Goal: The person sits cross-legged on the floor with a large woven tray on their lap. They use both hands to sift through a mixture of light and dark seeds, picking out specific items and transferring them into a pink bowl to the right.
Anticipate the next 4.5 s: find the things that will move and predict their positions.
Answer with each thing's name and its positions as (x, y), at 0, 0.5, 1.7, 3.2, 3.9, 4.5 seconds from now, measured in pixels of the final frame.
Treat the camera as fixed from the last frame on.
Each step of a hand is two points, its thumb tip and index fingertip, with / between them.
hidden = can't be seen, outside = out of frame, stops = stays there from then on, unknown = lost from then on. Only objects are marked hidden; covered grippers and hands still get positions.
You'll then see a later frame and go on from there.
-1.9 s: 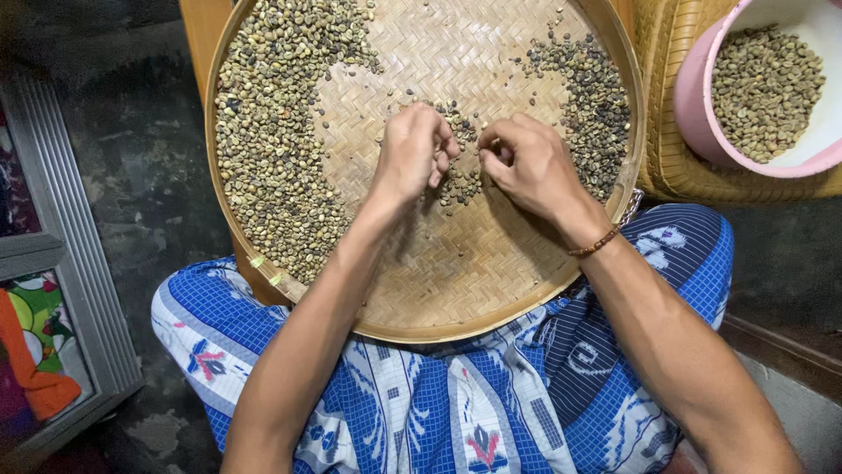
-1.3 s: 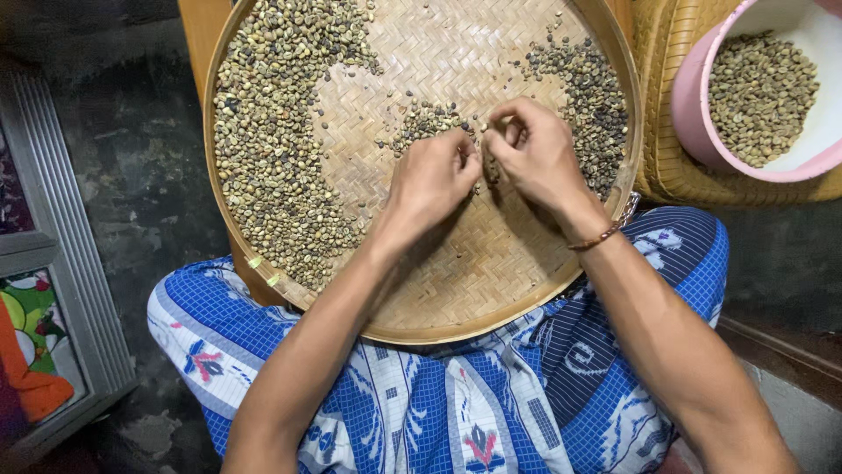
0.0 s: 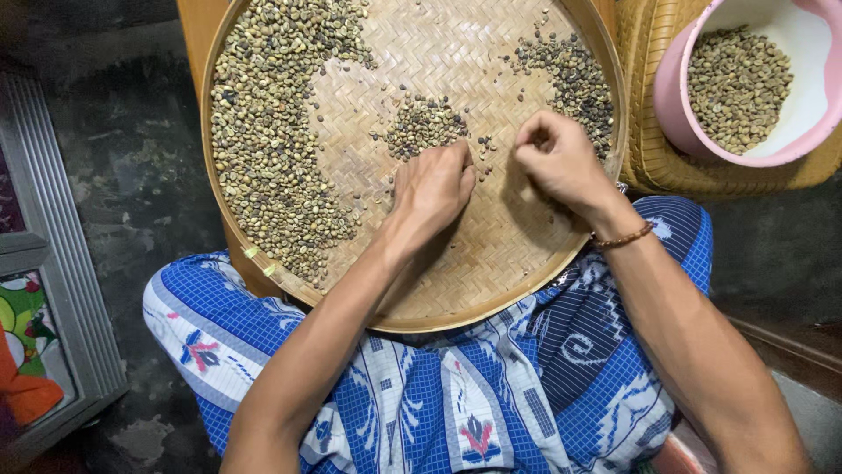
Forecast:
left hand: (464, 166)/(459, 168) (463, 163)/(465, 163) (443, 132)/(449, 136) (437, 168)/(437, 179) (438, 158)/(434, 158) (434, 172)/(431, 160)
right hand: (520, 156)/(518, 150) (517, 157)/(514, 155) (502, 147)/(498, 140) (471, 172)/(474, 166) (477, 163)/(477, 160) (482, 166)/(472, 160)

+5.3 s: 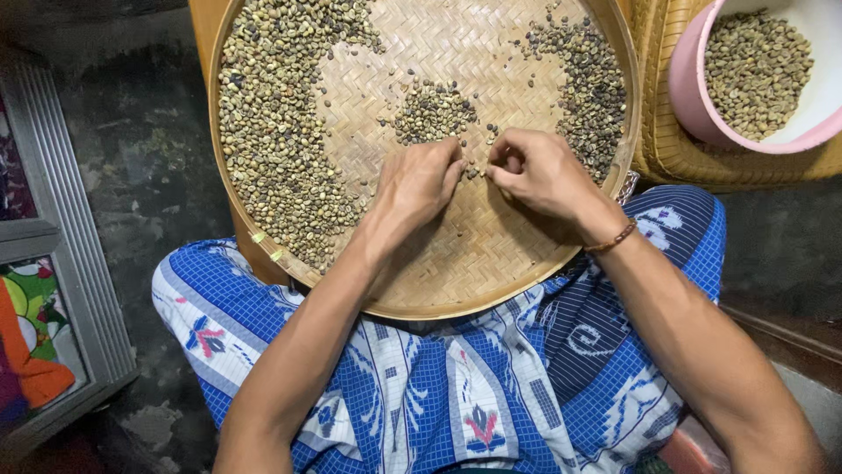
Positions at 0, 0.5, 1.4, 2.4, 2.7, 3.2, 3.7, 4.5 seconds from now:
left hand: (457, 159)/(450, 167) (459, 171)/(456, 175) (451, 140)/(450, 145) (395, 142)/(400, 161) (429, 195)/(418, 197) (430, 204)/(419, 199) (398, 151)/(397, 150) (428, 164)/(426, 164)
right hand: (501, 173)/(501, 165) (509, 147)/(509, 143) (485, 164)/(475, 158) (460, 179)/(464, 168) (488, 135)/(488, 136) (464, 187)/(472, 186) (460, 177)/(468, 174) (472, 166)/(466, 158)

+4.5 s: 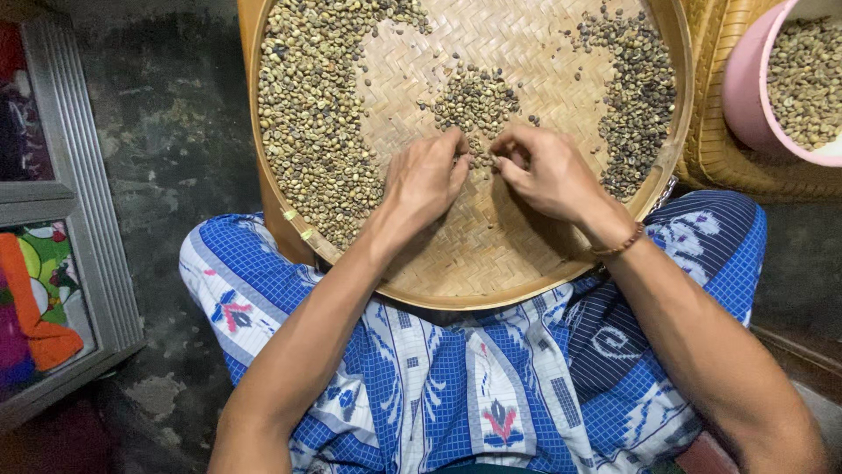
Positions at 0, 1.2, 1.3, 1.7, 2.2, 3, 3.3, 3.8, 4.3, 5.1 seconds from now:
small pile of mixed light and dark beans: (475, 105) (475, 105) (475, 105) (475, 105) (475, 105) (475, 105) (475, 105) (475, 105) (513, 125) (497, 146)
left hand: (459, 156)/(457, 156) (468, 160)/(459, 166) (464, 155)/(460, 170) (467, 136)/(467, 138) (481, 159)/(478, 166) outside outside (521, 26)/(527, 39) (495, 103)/(483, 66) (465, 101)/(457, 92)
right hand: (504, 162)/(498, 153) (534, 132)/(533, 131) (522, 149)/(519, 145) (528, 140)/(526, 138) (515, 158)/(519, 155) outside outside (562, 138)/(572, 87) (480, 199)/(494, 116) (496, 101)/(505, 93)

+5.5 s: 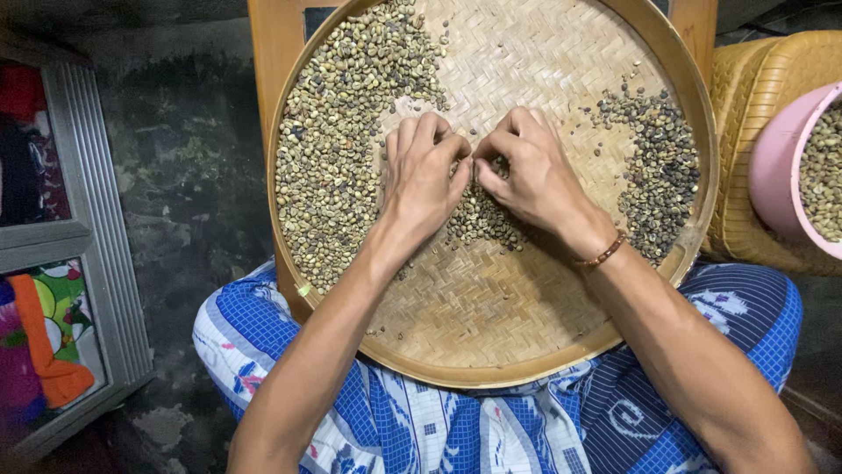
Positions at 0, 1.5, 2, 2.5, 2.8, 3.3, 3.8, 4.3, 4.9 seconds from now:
left hand: (467, 167)/(460, 156) (467, 132)/(474, 137) (469, 168)/(471, 174) (467, 148)/(476, 153) (479, 138)/(478, 141) (479, 169)/(472, 164) (476, 171)/(478, 180) (473, 161)/(475, 156) (460, 142)/(460, 141)
right hand: (481, 165)/(487, 156) (507, 168)/(504, 165) (541, 151)/(542, 148) (547, 143)/(545, 146) (515, 212)/(515, 212) (520, 177)/(515, 170) (558, 133)/(563, 127) (542, 126)/(542, 127) (506, 177)/(506, 174)

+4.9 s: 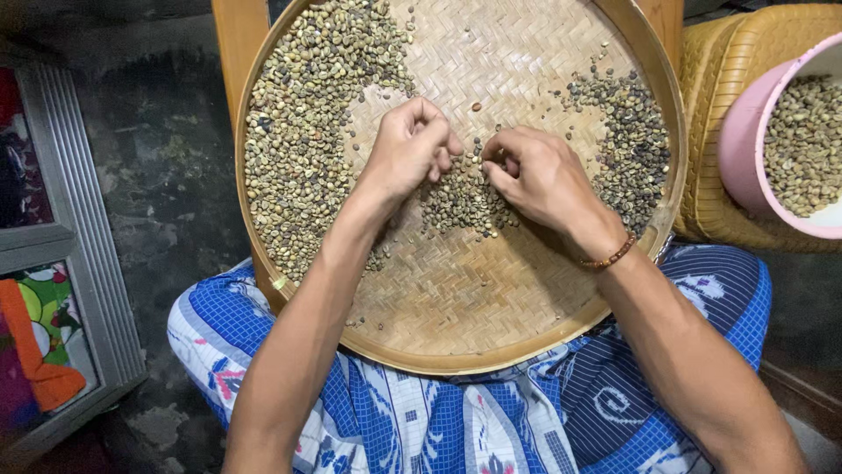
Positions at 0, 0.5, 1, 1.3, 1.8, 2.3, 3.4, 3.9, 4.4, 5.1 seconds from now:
left hand: (445, 132)/(445, 132) (448, 160)/(454, 159) (456, 144)/(448, 146) (445, 130)/(437, 147) (437, 158)/(443, 159) (452, 144)/(453, 152) (474, 160)/(473, 160) (481, 152)/(473, 152) (449, 154)/(444, 152) (468, 165)/(471, 176)
right hand: (492, 167)/(493, 165) (504, 139)/(506, 139) (512, 130)/(514, 132) (489, 165)/(495, 164) (511, 139)/(516, 139) (502, 176)/(501, 170) (522, 154)/(519, 154) (513, 174)/(520, 167) (517, 170)/(516, 164) (531, 146)/(536, 147)

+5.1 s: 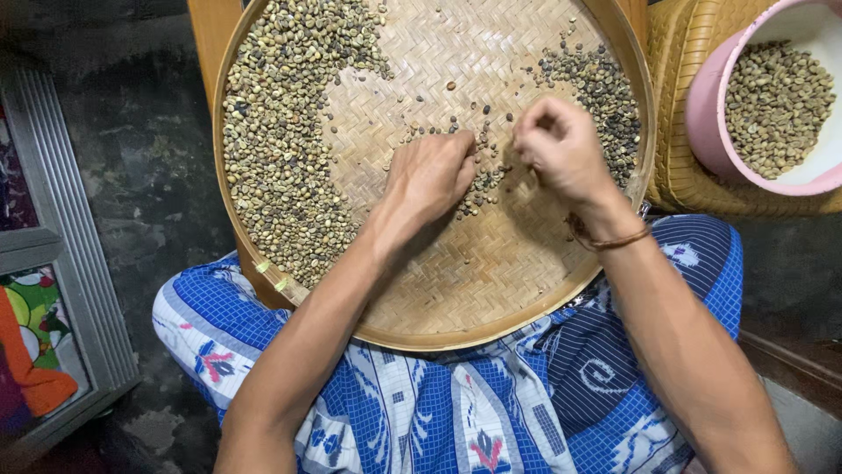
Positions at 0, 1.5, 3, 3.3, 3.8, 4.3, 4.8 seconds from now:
left hand: (455, 157)/(459, 167) (460, 141)/(461, 143) (465, 152)/(471, 157) (468, 143)/(468, 150) (480, 180)/(471, 169) (455, 155)/(455, 162) (462, 153)/(461, 159)
right hand: (515, 133)/(520, 134) (505, 151)/(498, 151) (525, 127)/(524, 129) (519, 167)/(516, 160) (540, 139)/(537, 137) (522, 143)/(523, 141) (506, 149)/(509, 150)

